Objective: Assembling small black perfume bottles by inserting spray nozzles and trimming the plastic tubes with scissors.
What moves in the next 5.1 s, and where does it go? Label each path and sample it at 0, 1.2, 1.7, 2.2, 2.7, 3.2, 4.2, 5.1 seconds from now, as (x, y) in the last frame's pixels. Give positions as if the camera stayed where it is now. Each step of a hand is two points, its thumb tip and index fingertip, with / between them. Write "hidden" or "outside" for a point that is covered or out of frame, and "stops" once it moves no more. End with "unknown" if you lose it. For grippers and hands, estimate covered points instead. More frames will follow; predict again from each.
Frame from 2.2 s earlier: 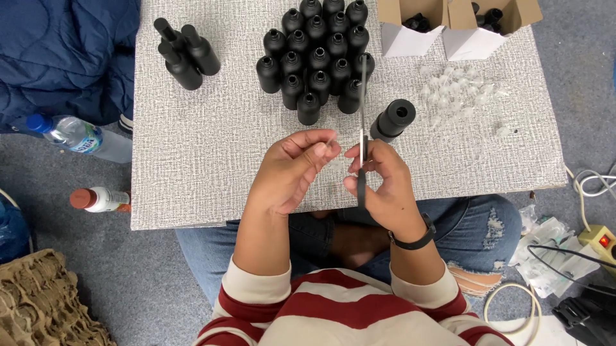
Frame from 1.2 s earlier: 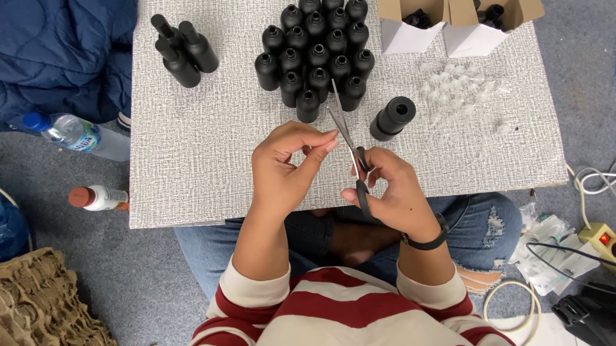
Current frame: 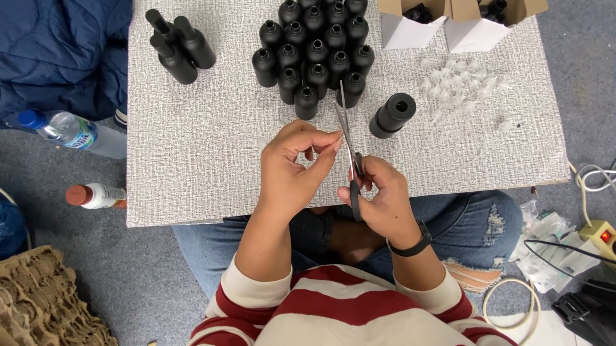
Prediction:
black-handled scissors: (350, 154) (349, 157) (349, 157) (349, 156) (349, 157) (357, 159) (402, 164) (430, 151)
clear spray nozzle with plastic tube: (337, 140) (338, 146) (339, 147) (339, 146) (341, 146) (346, 148) (393, 149) (373, 149)
left hand: (337, 146)/(339, 136) (338, 149)/(341, 145) (338, 152)/(343, 150) (338, 151)/(341, 147) (340, 150)/(343, 148) (346, 154)/(349, 152) (394, 155)/(394, 157) (390, 147)/(394, 141)
right hand: (336, 189)/(352, 183) (336, 191)/(350, 186) (333, 193)/(348, 184) (335, 185)/(351, 189) (339, 186)/(354, 192) (342, 186)/(359, 195) (380, 180)/(382, 199) (407, 171)/(399, 192)

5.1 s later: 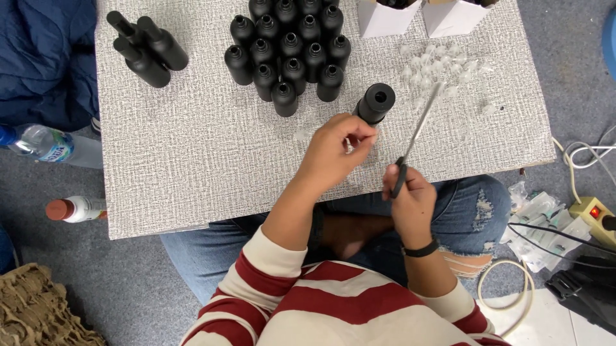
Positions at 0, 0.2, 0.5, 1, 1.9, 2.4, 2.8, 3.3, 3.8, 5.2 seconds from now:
black-handled scissors: (411, 144) (416, 142) (414, 136) (416, 124) (394, 139) stops
clear spray nozzle with plastic tube: (354, 145) (343, 132) (337, 139) (333, 146) (292, 128) (280, 120) (275, 118) (318, 129) (308, 136) (339, 171)
left hand: (371, 142)/(374, 135) (354, 134)/(356, 124) (333, 143)/(337, 129) (326, 151)/(325, 133) (291, 139)/(295, 124) (271, 121)/(281, 108) (268, 121)/(272, 111) (235, 113)/(232, 110) (219, 114)/(218, 108) (337, 187)/(341, 181)
right hand: (391, 164)/(385, 186) (396, 159)/(399, 175) (397, 163)/(413, 167) (402, 153)/(415, 154) (398, 162)/(411, 161) (370, 172)/(369, 137) (346, 168)/(344, 155) (353, 146)/(357, 122) (341, 159)/(352, 150) (349, 155)/(343, 148)

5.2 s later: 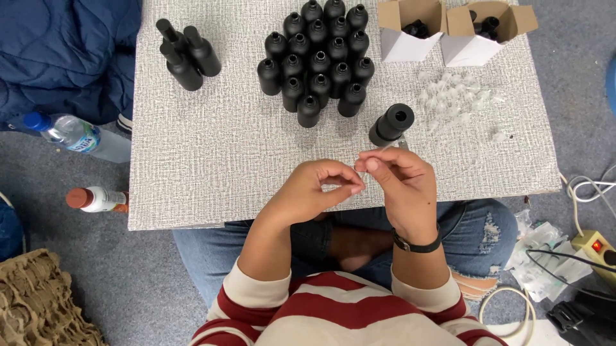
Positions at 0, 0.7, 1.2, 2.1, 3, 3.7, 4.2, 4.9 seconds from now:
clear spray nozzle with plastic tube: (360, 175) (364, 162) (381, 173) (386, 127) (400, 121) (376, 162) (386, 138) (377, 135)
small black perfume bottle: (308, 111) (308, 111) (308, 111) (309, 117) (314, 135) stops
left hand: (356, 190)/(360, 185) (341, 169)/(340, 167) (325, 133)/(325, 128) (323, 123)/(301, 108) (328, 140)/(318, 119) (317, 136)/(311, 122) (322, 140)/(314, 125) (316, 141)/(315, 126)
right hand: (371, 161)/(365, 154) (374, 167)/(360, 154) (380, 175)/(367, 172) (347, 142)/(345, 137) (380, 111)/(382, 115) (352, 127)/(357, 127) (347, 128)/(351, 127) (338, 140)/(343, 117)

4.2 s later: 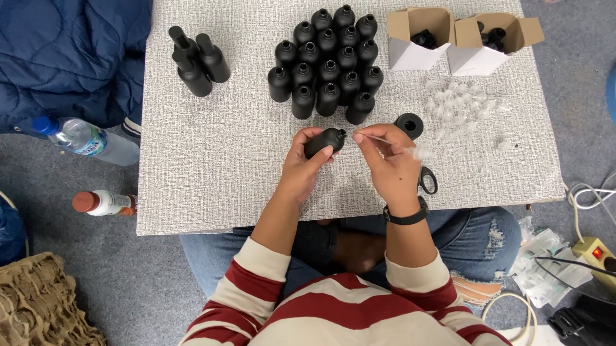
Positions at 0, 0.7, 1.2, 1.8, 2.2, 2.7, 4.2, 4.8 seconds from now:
clear spray nozzle with plastic tube: (395, 146) (385, 142) (377, 138) (361, 132) (357, 127) (370, 127) (384, 156) (373, 163)
small black perfume bottle: (325, 143) (323, 144) (333, 154) (330, 168) (326, 166) (331, 166) (322, 168) (322, 170)
left hand: (330, 147)/(322, 131) (324, 147)/(323, 132) (336, 153)/(336, 132) (350, 172)/(348, 158) (345, 167)/(344, 153) (349, 165)/(350, 154) (347, 188)/(330, 140) (347, 188)/(329, 141)
right hand: (357, 135)/(360, 135) (347, 147)/(352, 124) (366, 122)/(342, 113) (347, 128)/(320, 123) (338, 136)/(322, 120) (358, 126)/(356, 103) (395, 157)/(395, 145) (379, 166)/(375, 153)

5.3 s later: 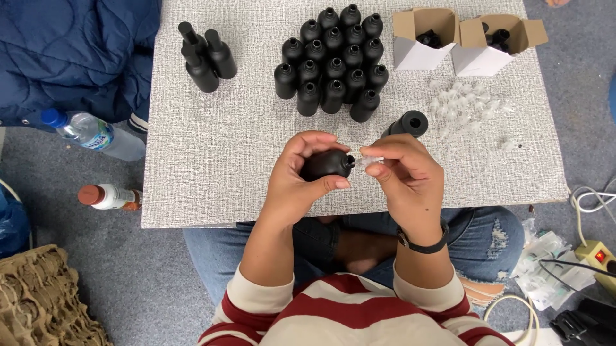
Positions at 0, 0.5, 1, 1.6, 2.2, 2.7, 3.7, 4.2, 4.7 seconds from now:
clear spray nozzle with plastic tube: (368, 161) (362, 163) (360, 166) (350, 170) (346, 169) (338, 161) (349, 169) (340, 156) (348, 128)
small black perfume bottle: (327, 165) (326, 168) (327, 173) (325, 182) (325, 184) (327, 184) (332, 193) (325, 174) (337, 140)
left hand: (352, 183)/(334, 137) (351, 180)/(337, 142) (347, 180)/(336, 142) (333, 161)/(325, 144) (330, 158)/(325, 152) (322, 151)/(329, 152) (341, 168)/(346, 167) (337, 162)/(335, 156) (355, 150)/(344, 126)
right hand: (369, 163)/(366, 152) (363, 164)/(360, 151) (357, 172)/(358, 159) (356, 170)/(354, 162) (349, 170)/(350, 164) (345, 158)/(363, 177) (353, 170)/(349, 159) (351, 166)/(345, 145) (471, 36)/(474, 27)

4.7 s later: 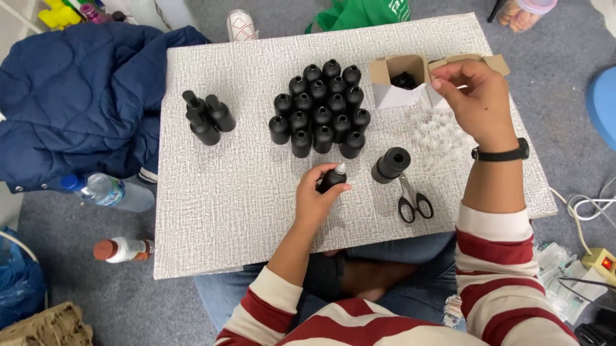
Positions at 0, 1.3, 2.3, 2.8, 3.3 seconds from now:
clear spray nozzle with plastic tube: (341, 169) (328, 179) stops
small black cap: hidden hidden hidden (394, 75) (406, 60)
right hand: (437, 83)/(438, 76) (401, 76)/(383, 72) (400, 80)/(389, 71) (400, 83)/(392, 70) (404, 54)/(406, 49)

